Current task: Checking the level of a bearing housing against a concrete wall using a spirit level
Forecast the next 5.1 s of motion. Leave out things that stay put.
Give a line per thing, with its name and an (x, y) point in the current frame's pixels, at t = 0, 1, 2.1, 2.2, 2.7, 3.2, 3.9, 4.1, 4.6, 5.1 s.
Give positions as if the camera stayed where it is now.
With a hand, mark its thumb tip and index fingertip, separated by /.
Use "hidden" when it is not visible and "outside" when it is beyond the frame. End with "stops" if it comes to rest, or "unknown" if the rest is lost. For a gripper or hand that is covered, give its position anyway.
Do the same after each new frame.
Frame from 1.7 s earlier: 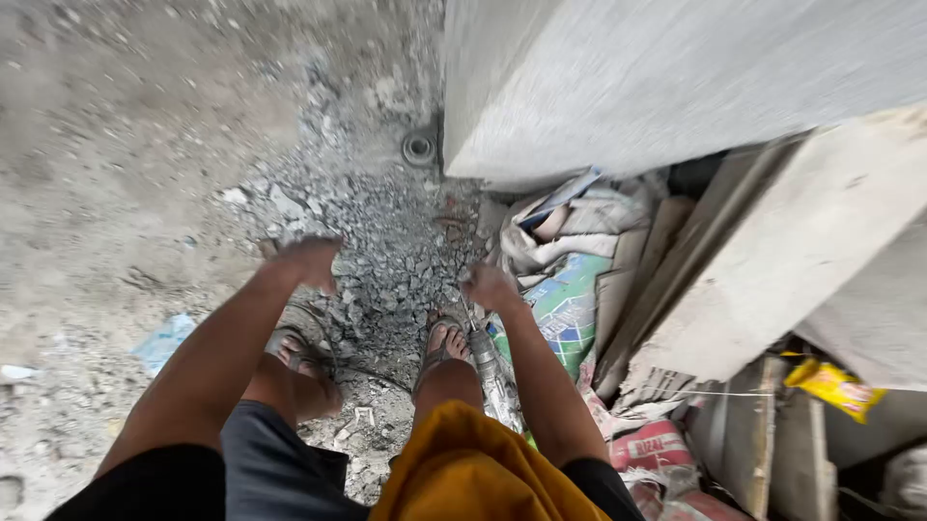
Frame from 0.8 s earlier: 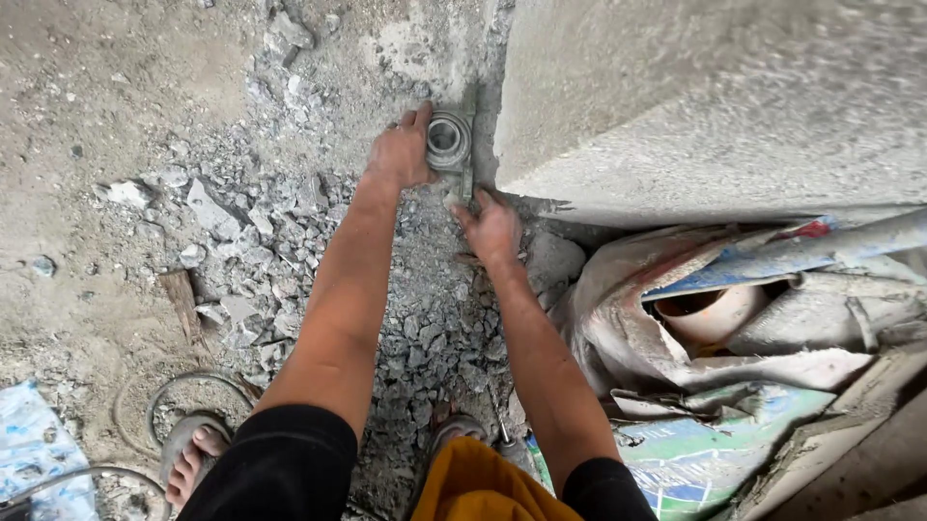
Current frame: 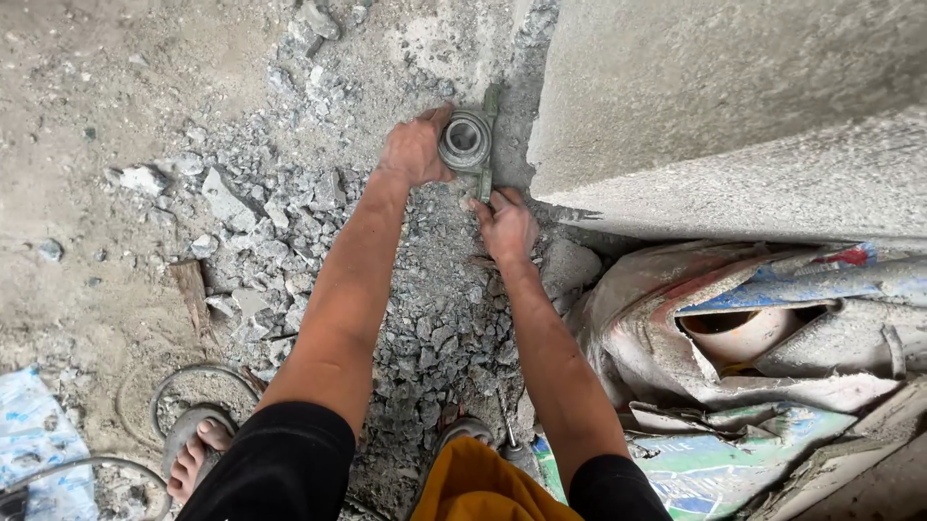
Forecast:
left hand: (449, 178)/(448, 111) (448, 183)/(431, 113) (324, 148)/(305, 104) (285, 158)/(267, 118) (323, 226)/(306, 182) (248, 219)/(241, 209) (363, 198)/(361, 189) (384, 117)/(393, 113) (439, 69)/(457, 45) (459, 79)/(465, 75)
right hand: (470, 204)/(484, 206) (473, 205)/(483, 189) (504, 275)/(506, 261) (500, 288)/(504, 273) (476, 273)/(474, 257) (457, 296)/(456, 285) (469, 273)/(475, 262) (465, 214)/(472, 202) (475, 96)/(490, 97) (479, 93)/(487, 92)

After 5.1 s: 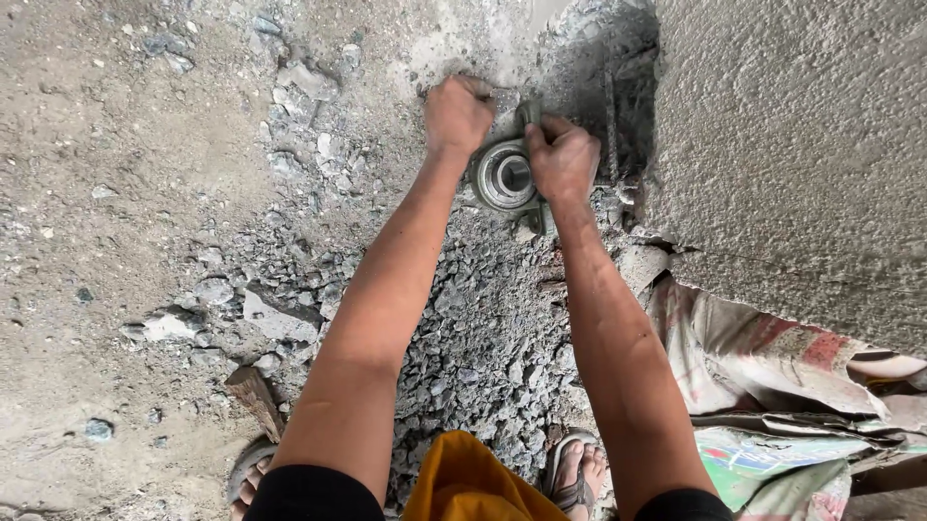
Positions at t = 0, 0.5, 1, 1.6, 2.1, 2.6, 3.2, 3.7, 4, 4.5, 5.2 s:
left hand: (492, 105)/(499, 100) (490, 107)/(497, 98) (483, 128)/(483, 128) (516, 128)/(489, 97) (514, 136)/(500, 105) (463, 159)/(475, 144) (519, 224)/(501, 147) (512, 218)/(496, 148) (521, 226)/(505, 152) (494, 156)/(488, 136) (510, 109)/(505, 98)
right hand: (530, 125)/(534, 118) (533, 128)/(528, 135) (529, 130)/(529, 130) (535, 129)/(529, 128) (535, 130)/(530, 130) (555, 162)/(559, 145) (548, 239)/(553, 219) (547, 242)/(553, 229) (540, 247)/(551, 221) (560, 210)/(571, 178) (528, 172)/(534, 168)

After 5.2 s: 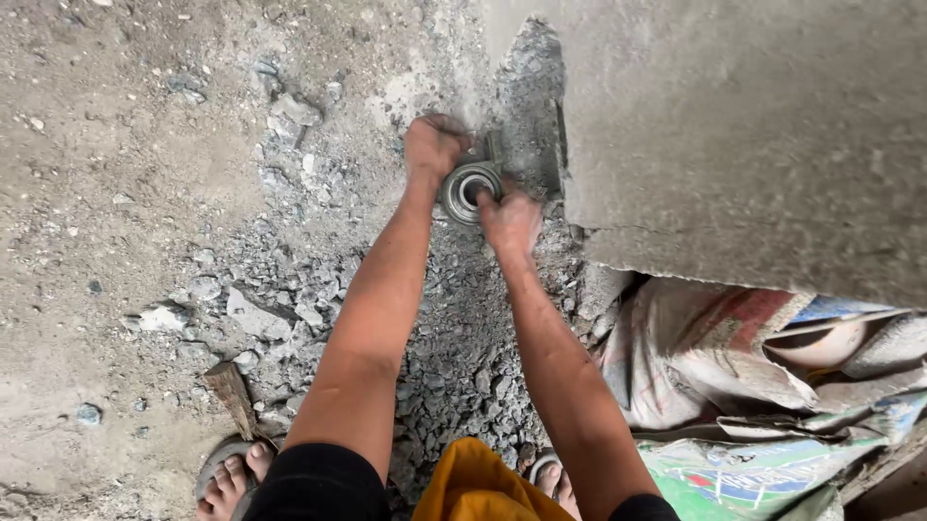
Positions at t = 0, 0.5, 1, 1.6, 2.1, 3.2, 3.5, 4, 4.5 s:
left hand: (472, 140)/(468, 132) (473, 135)/(472, 127) (478, 139)/(474, 131) (417, 223)/(417, 197) (448, 234)/(435, 177) (386, 293)/(392, 273) (507, 350)/(509, 308) (365, 252)/(382, 210) (322, 168)/(309, 133)
right hand: (482, 191)/(490, 190) (481, 190)/(494, 178) (480, 190)/(493, 177) (506, 189)/(512, 184) (548, 190)/(526, 195) (543, 397)/(546, 374) (470, 338)/(471, 316) (468, 236)/(475, 201) (453, 236)/(472, 210)

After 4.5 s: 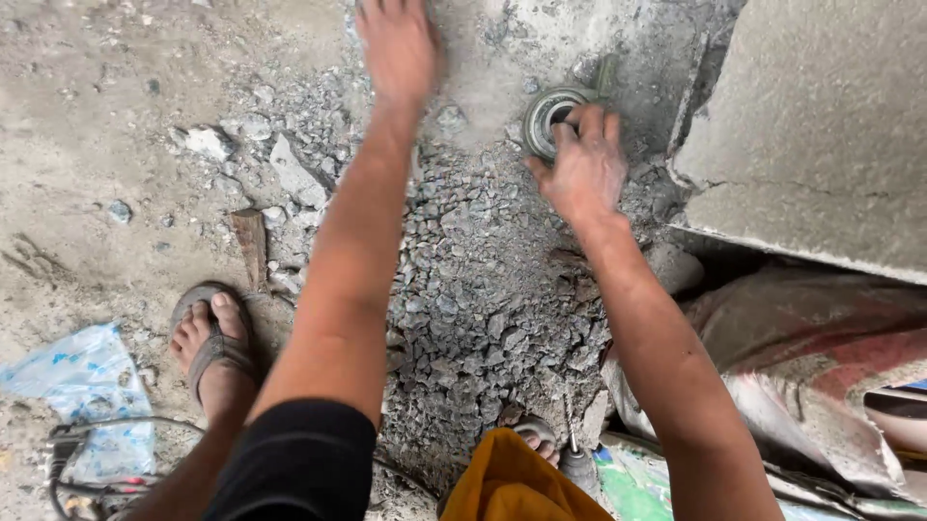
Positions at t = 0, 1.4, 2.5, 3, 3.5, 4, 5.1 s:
gray concrete chunk: hidden (493, 98) (507, 123) (382, 92) (238, 56) stops
left hand: (413, 33)/outside (483, 120)/(473, 98) (514, 145)/(511, 109) (451, 112)/(459, 76) (430, 53)/(442, 36) (510, 147)/(517, 121) (528, 143)/(528, 119)

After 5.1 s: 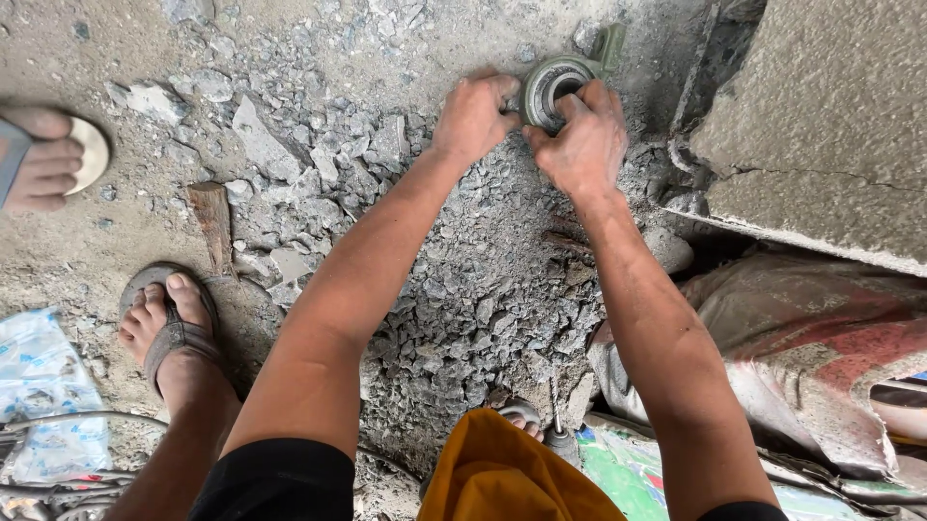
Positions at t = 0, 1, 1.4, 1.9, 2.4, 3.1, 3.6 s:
green metal bearing housing: (562, 93) (564, 93) (572, 100) (590, 111) (590, 117) (649, 187) (649, 187)
yellow spirit level: hidden hidden hidden (834, 163) (834, 163) (739, 201) outside
left hand: (522, 121)/(522, 94) (506, 119)/(520, 85) (542, 92)/(534, 97) (540, 97)/(534, 102) (543, 100)/(532, 109) (602, 172)/(572, 121) (604, 225)/(599, 178)
right hand: (530, 133)/(563, 122) (561, 194)/(581, 170) (575, 199)/(592, 184) (563, 193)/(576, 175) (567, 192)/(574, 176) (579, 205)/(566, 181) (600, 307)/(585, 287)

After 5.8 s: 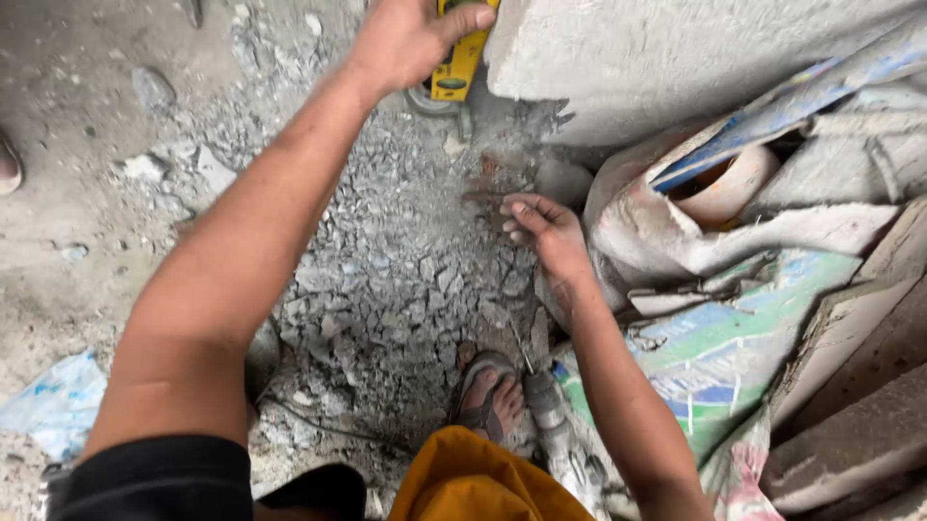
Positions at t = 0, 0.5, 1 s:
right hand: (514, 211)/(506, 202) (475, 163)/(489, 155) (449, 144)/(470, 121)

